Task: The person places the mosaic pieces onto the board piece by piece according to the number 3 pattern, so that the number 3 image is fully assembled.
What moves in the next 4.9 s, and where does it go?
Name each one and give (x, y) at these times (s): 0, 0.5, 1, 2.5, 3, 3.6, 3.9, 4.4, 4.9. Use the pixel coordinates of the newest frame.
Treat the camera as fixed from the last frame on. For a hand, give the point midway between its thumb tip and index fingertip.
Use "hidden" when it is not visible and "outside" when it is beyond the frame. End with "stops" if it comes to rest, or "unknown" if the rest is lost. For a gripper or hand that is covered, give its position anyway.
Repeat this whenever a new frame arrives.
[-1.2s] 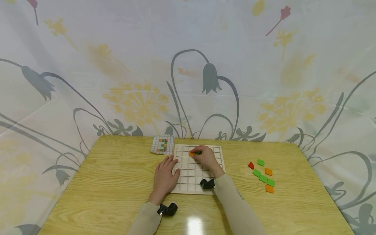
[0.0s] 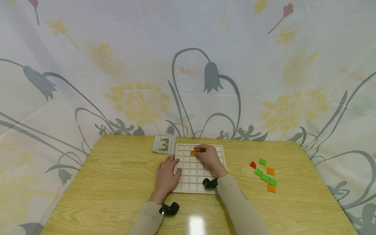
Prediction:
green square tile: (259, 172) (259, 172) (259, 172) hidden (259, 172) (259, 172) (258, 170) (245, 165) (228, 160)
right hand: (196, 151) (203, 145) (213, 147) (254, 168) (255, 172) (256, 171) (255, 169) (243, 164) (226, 160)

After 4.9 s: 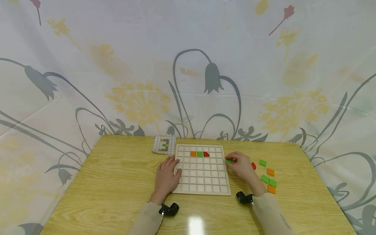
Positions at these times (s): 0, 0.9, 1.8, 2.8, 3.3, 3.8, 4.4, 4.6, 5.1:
green square tile: (229, 161) (212, 159) (208, 159) stops
right hand: (227, 160) (210, 158) (207, 158) (209, 159) (208, 160) (209, 160) (212, 155) (214, 153) (225, 154)

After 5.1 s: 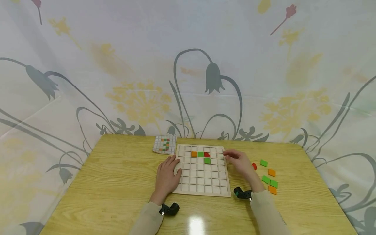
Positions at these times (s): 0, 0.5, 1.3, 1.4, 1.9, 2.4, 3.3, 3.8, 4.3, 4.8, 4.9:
right hand: (226, 154) (244, 159) (270, 172) (270, 173) (273, 172) (271, 170) (271, 170) (273, 170) (277, 169) (271, 165) (268, 165)

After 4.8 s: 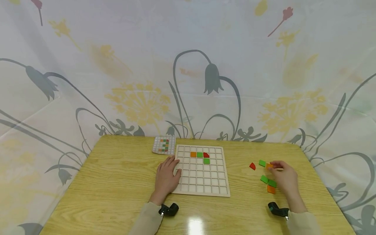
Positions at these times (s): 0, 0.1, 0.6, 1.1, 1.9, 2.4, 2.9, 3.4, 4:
orange square tile: (270, 166) (266, 166) (249, 165) (229, 163) (213, 166) (209, 167) stops
right hand: (270, 165) (267, 165) (250, 164) (231, 162) (215, 164) (211, 166) stops

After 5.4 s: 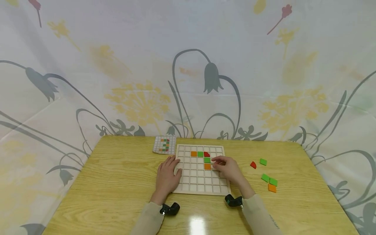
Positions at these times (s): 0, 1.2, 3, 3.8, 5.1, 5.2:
right hand: (214, 162) (259, 169) (267, 175) (267, 176) (265, 170) (264, 170)

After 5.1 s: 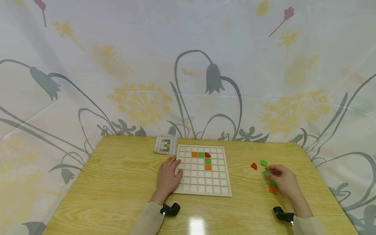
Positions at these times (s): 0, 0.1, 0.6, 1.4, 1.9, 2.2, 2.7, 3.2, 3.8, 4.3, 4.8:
green square tile: (266, 173) (264, 172) (251, 168) (229, 163) (217, 162) (210, 164) (203, 167) stops
right hand: (266, 171) (264, 171) (251, 166) (230, 162) (219, 162) (212, 164) (205, 166) (204, 167) (204, 166) (211, 162) (230, 160)

